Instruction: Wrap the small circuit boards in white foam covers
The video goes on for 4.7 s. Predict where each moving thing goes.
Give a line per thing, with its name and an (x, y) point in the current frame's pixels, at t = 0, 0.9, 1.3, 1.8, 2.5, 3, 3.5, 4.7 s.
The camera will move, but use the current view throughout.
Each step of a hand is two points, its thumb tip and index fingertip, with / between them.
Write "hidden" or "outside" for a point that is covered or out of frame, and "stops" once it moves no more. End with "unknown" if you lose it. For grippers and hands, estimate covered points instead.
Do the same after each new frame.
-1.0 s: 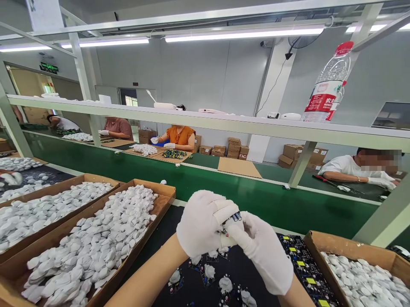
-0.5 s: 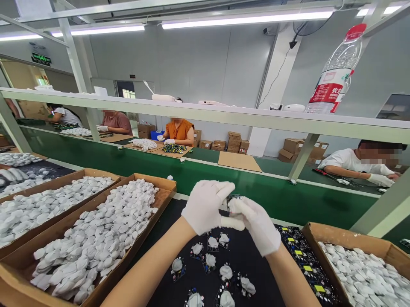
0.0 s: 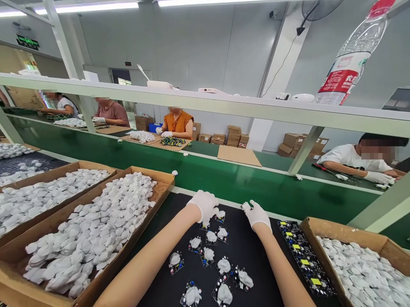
small circuit board with white cover: (245, 206) outside stops
small circuit board with white cover: hidden (221, 215) (223, 197) (234, 201) (242, 200) (246, 206) (242, 206) (246, 219)
left hand: (218, 208)/(213, 208) (221, 220)/(217, 216) (225, 200)/(224, 198) (242, 204)/(234, 196) (241, 207)/(241, 187) (246, 213)/(246, 193) (244, 217)/(240, 194) (249, 229)/(247, 210)
right hand: (245, 204)/(248, 202) (237, 215)/(234, 207) (226, 198)/(222, 190) (232, 203)/(233, 186) (240, 201)/(240, 181) (244, 203)/(245, 187) (245, 209)/(249, 195) (259, 210)/(239, 196)

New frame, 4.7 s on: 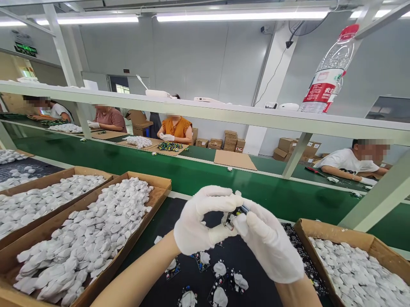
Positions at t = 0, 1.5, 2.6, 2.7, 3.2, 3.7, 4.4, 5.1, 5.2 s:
left hand: (240, 228)/(237, 209) (243, 227)/(242, 213) (241, 239)/(233, 204) (242, 242)/(234, 206) (254, 254)/(247, 209) (248, 243)/(243, 212) (248, 247)/(250, 210) (244, 234)/(250, 201) (243, 232)/(249, 204)
right hand: (247, 209)/(231, 197) (241, 210)/(228, 199) (232, 211)/(235, 223) (232, 211)/(237, 225) (236, 211)/(242, 228) (239, 212)/(230, 221) (237, 218)/(241, 224) (226, 223)/(230, 210) (225, 225)/(229, 203)

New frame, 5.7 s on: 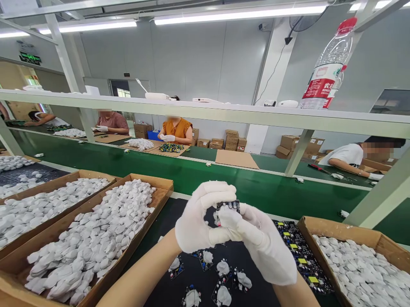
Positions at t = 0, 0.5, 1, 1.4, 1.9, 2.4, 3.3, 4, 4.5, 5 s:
small circuit board with white cover: (227, 214) (228, 218) (229, 221) (225, 220) (225, 225) (225, 226) (229, 215) stops
left hand: (246, 238)/(238, 198) (246, 241)/(237, 201) (242, 248)/(244, 205) (242, 242)/(243, 204) (248, 275)/(244, 202) (249, 260)/(247, 206) (236, 215)/(238, 195) (232, 214)/(233, 195) (235, 217)/(237, 197) (240, 218)/(238, 197)
right hand: (226, 214)/(222, 218) (234, 214)/(230, 219) (234, 215)/(234, 233) (233, 212)/(230, 230) (233, 215)/(226, 234) (241, 214)/(229, 235) (223, 217)/(222, 214) (228, 213)/(222, 211) (232, 214)/(224, 211) (239, 209)/(229, 213)

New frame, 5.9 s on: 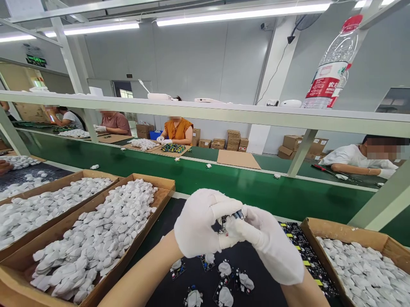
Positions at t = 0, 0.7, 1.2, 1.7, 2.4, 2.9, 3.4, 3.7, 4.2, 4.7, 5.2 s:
small circuit board with white cover: (232, 223) (228, 224) (233, 218) (229, 219) (230, 218) (230, 225) (229, 221) (225, 213) (228, 209) (229, 205) hidden
left hand: (241, 226)/(245, 210) (240, 232)/(241, 209) (252, 250)/(248, 206) (246, 229)/(242, 212) (243, 226)/(245, 207) (241, 222)/(243, 210) (247, 238)/(242, 209) (238, 229)/(235, 202) (235, 224)/(241, 198) (196, 208)/(194, 201) (196, 219)/(199, 210)
right hand: (228, 218)/(232, 227) (229, 211)/(233, 227) (229, 215)/(234, 225) (226, 213)/(228, 222) (221, 215)/(220, 213) (229, 214)/(219, 217) (238, 201)/(225, 219) (222, 210)/(220, 217) (221, 207)/(221, 209) (225, 198)/(225, 202) (230, 192)/(231, 191)

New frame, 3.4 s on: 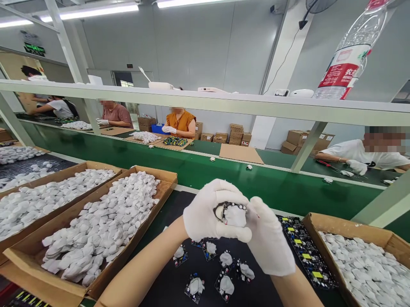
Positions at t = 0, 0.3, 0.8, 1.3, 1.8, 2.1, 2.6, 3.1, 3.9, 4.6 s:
small circuit board with white cover: (234, 214) (229, 206) (232, 202) (231, 199) hidden hidden hidden hidden (298, 209) (298, 209)
small circuit board with white cover: hidden hidden hidden hidden hidden hidden (223, 185) (233, 200) (233, 207) (234, 216)
left hand: (252, 232)/(248, 203) (242, 222)/(240, 196) (239, 217)/(246, 192) (199, 200)/(197, 193) (199, 211)/(202, 202) (198, 218)/(205, 210) (220, 186)/(225, 176) (239, 203)/(241, 185) (243, 211)/(240, 194) (256, 235)/(248, 201)
right hand: (244, 195)/(229, 212) (227, 203)/(224, 210) (225, 200)/(224, 202) (227, 192)/(227, 195) (232, 186)/(234, 185) (236, 186)/(236, 186) (234, 184)/(226, 177) (227, 206)/(233, 185) (232, 207)/(228, 189) (242, 201)/(249, 224)

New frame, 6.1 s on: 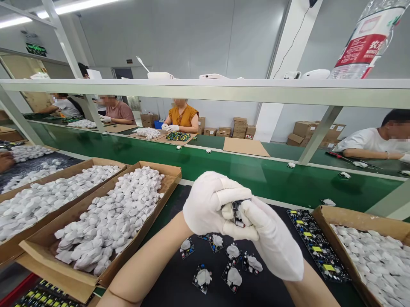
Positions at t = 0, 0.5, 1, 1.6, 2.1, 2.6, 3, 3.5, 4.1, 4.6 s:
small circuit board with white cover: (240, 213) (242, 215) (244, 215) (245, 207) (249, 212) (246, 211) (245, 209) (243, 214) (250, 209) (246, 202)
left hand: (258, 224)/(256, 196) (257, 230)/(254, 199) (259, 225)/(257, 197) (267, 236)/(258, 190) (260, 230)/(264, 197) (251, 223)/(262, 192) (253, 230)/(265, 190) (251, 238)/(250, 200) (262, 237)/(266, 191) (259, 234)/(256, 188)
right hand: (240, 197)/(231, 214) (238, 208)/(228, 221) (245, 200)/(239, 221) (242, 195)/(234, 209) (240, 219)/(248, 226) (240, 213)/(252, 225) (238, 203)/(238, 220) (233, 210)/(249, 230) (251, 203)/(256, 228) (245, 196)/(247, 216)

